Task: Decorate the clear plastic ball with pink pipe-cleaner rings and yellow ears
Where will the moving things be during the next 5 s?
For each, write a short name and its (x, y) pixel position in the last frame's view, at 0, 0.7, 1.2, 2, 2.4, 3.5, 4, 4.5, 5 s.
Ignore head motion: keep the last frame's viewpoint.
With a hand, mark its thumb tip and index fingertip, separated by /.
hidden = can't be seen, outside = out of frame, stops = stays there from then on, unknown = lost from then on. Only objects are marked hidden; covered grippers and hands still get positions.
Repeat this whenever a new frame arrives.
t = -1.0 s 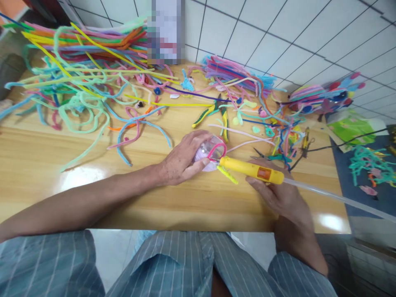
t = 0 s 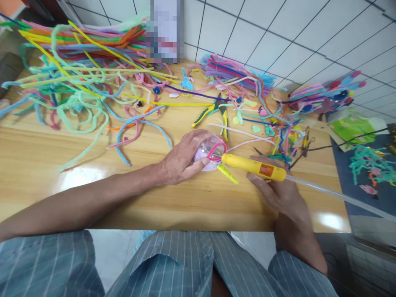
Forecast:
yellow hot glue gun: (255, 167) (374, 147) (360, 153) (341, 163) stops
pale pink pipe cleaner: (238, 131) (238, 131) (238, 131) (238, 131) (252, 123) (232, 147) (234, 146) (240, 138) (246, 124)
left hand: (207, 163)/(215, 137) (200, 159)/(210, 134) (198, 158)/(207, 133) (205, 165)/(211, 140) (206, 166)/(214, 140) (207, 166)/(216, 141) (207, 166)/(217, 142) (207, 168)/(217, 143) (208, 167)/(217, 146)
right hand: (247, 174)/(242, 165) (349, 151)/(336, 150) unknown

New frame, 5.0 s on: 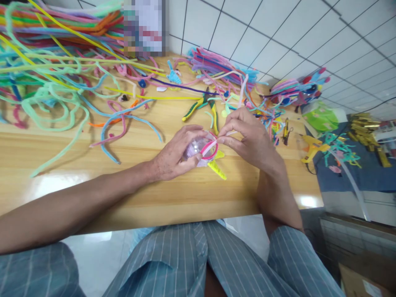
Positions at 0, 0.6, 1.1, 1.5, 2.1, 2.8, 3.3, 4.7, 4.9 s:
pale pink pipe cleaner: (235, 114) (237, 115) (232, 122) (232, 123) (231, 124) (232, 126) (232, 127) (222, 141) (222, 142)
left hand: (202, 158)/(209, 136) (201, 157)/(206, 135) (201, 156)/(206, 135) (199, 156)/(207, 135) (201, 156)/(208, 137) (201, 156)/(208, 139) (199, 157)/(208, 138) (197, 158)/(213, 148) (195, 158)/(213, 148)
right hand: (214, 142)/(219, 138) (212, 139)/(216, 139) (213, 142)/(214, 141) (212, 142)/(213, 141) (212, 143)/(213, 142) stops

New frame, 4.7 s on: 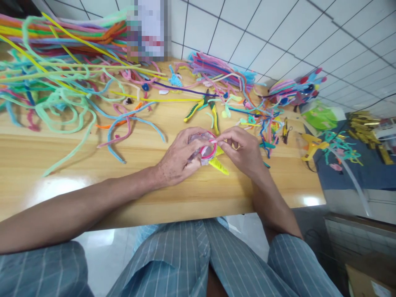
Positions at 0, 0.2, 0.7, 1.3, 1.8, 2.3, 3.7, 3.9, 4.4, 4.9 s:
pale pink pipe cleaner: (223, 140) (223, 141) (215, 144) (215, 143) (214, 143) (215, 143) (245, 135) stops

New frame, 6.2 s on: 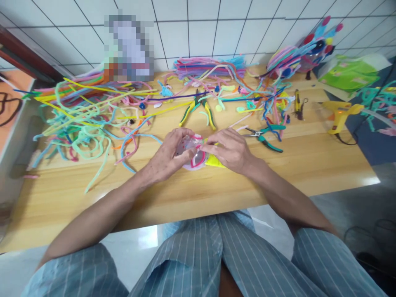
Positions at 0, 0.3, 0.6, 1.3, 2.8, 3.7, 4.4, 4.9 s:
pale pink pipe cleaner: (236, 130) (234, 133) (232, 133) (204, 151) (227, 173) (222, 174) stops
left hand: (196, 149)/(195, 138) (197, 155)/(194, 141) (193, 157)/(193, 141) (193, 158)/(190, 143) (189, 158)/(188, 143) stops
right hand: (207, 148)/(200, 150) (203, 152)/(198, 153) (206, 151)/(199, 153) (204, 153)/(197, 155) (203, 166)/(191, 161) (202, 169)/(190, 164) (202, 170)/(190, 168) (204, 169)/(193, 168)

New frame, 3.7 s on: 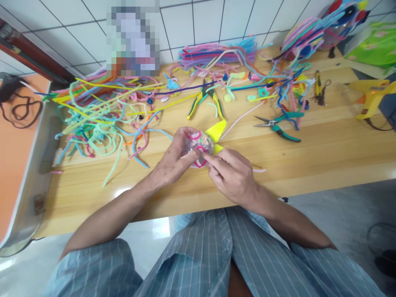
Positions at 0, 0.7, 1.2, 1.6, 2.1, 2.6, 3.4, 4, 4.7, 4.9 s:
left hand: (198, 151)/(197, 137) (198, 151)/(197, 136) (199, 151)/(197, 136) (200, 151)/(197, 136) (201, 155)/(197, 135) (200, 157)/(198, 136) (200, 155)/(198, 135) (201, 154)/(197, 136) (201, 153)/(208, 137) (202, 151)/(209, 146)
right hand: (214, 161)/(201, 157) (214, 162)/(201, 160) (216, 161)/(204, 161) (215, 162)/(202, 160) (215, 160)/(202, 158) (215, 160)/(202, 158) (216, 161)/(203, 156) (276, 143)/(272, 137) unknown

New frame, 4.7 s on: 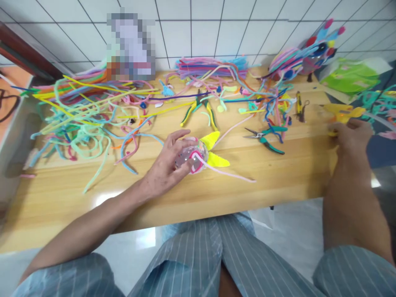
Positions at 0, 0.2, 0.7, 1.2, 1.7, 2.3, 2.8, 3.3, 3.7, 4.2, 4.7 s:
yellow hot glue gun: (343, 114) (344, 114) (338, 101) (252, 136) (238, 153) (236, 158) stops
left hand: (192, 162)/(199, 146) (193, 160)/(200, 155) (194, 163)/(195, 156) (196, 161)/(202, 153) (195, 164)/(200, 155) (195, 165)/(196, 151) (195, 164)/(197, 156) (194, 164)/(196, 159) stops

